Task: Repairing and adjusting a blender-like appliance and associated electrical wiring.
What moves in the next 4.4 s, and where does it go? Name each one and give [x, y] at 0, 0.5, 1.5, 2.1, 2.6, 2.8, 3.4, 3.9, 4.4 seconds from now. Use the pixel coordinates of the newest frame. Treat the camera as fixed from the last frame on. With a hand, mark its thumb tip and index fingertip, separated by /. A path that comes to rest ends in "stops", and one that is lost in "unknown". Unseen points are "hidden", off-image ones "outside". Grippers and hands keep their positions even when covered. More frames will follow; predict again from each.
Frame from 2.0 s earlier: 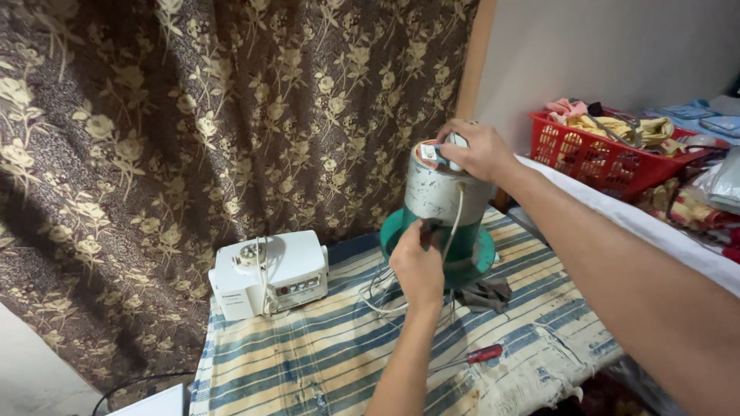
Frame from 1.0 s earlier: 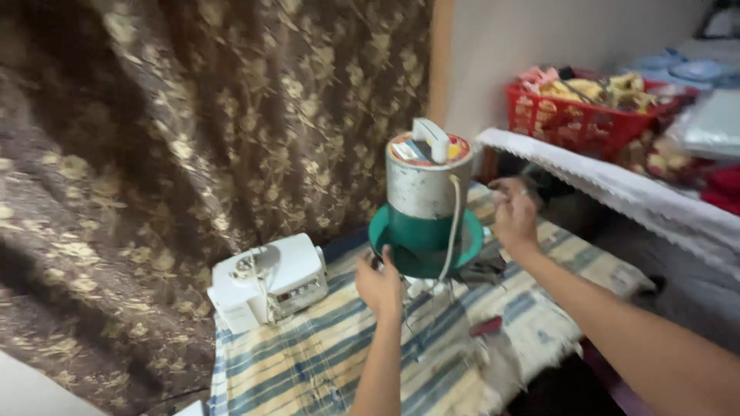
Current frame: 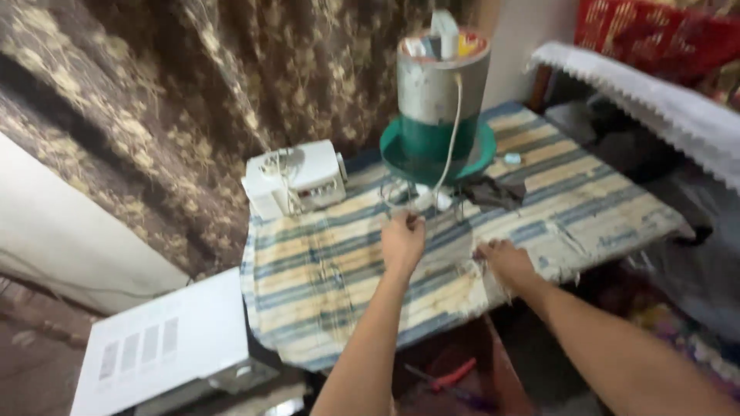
red-handled screwdriver: [474, 257] [500, 275] [456, 197] [434, 191] [426, 186] [421, 183] [401, 178] [403, 169] [374, 156]
left hand: [418, 218]/[414, 215] [427, 222]/[420, 224] [447, 135]/[450, 130] [441, 133]/[446, 128] [439, 134]/[453, 131] [438, 135]/[449, 132] [437, 134]/[447, 137] [434, 127]/[441, 134] [434, 124]/[443, 127]
right hand: [486, 260]/[480, 254] [524, 288]/[510, 266] [465, 225]/[482, 208] [448, 222]/[465, 208] [459, 208]/[438, 213] [441, 200]/[449, 209] [417, 215]/[451, 205] [434, 218]/[453, 230] [410, 209]/[431, 213]

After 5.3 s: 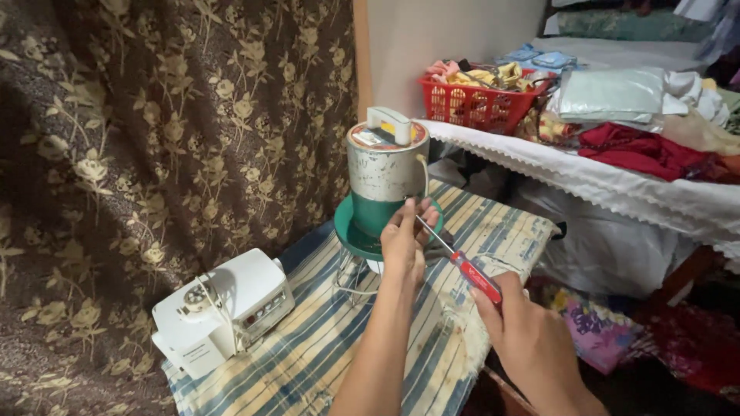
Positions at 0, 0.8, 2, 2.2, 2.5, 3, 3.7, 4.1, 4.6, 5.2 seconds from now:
red-handled screwdriver: [457, 258] [476, 261] [481, 266] [480, 271] [480, 266] [499, 268] [500, 266] [498, 269] [504, 275] [499, 264]
left hand: [412, 207]/[420, 208] [429, 205]/[428, 199] [427, 209]/[425, 202] [427, 210]/[424, 203] [427, 212]/[428, 208] [431, 217]/[434, 212] [437, 221]/[413, 210] [441, 220]/[417, 208] [442, 222]/[423, 208] [449, 222]/[454, 215]
right hand: [481, 299]/[499, 290] [504, 305]/[514, 273] [502, 305]/[507, 268] [485, 298]/[489, 264] [483, 289]/[487, 259] [503, 284]/[504, 256] [503, 288]/[504, 256] [503, 291]/[503, 261] [505, 298]/[504, 264] [511, 269]/[495, 265]

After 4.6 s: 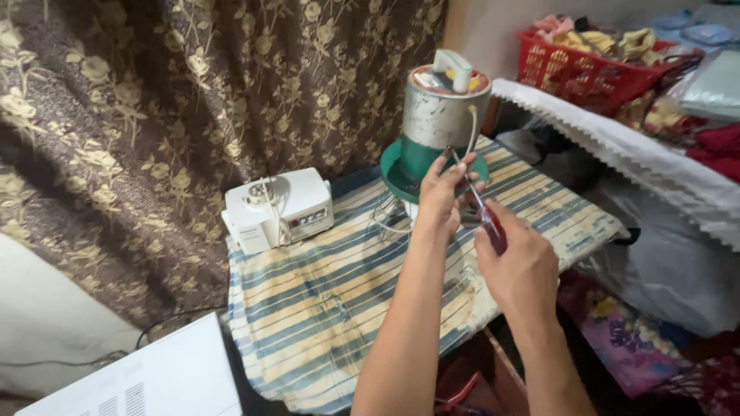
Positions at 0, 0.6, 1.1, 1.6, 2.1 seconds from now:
red-handled screwdriver: [483, 211] [491, 207] [486, 208] [478, 207] [470, 202]
left hand: [461, 166]/[451, 152] [466, 166]/[475, 163] stops
right hand: [477, 231]/[487, 202] [498, 213]/[490, 210] [495, 235]/[512, 224] [486, 243]/[505, 240] [463, 236]/[497, 210]

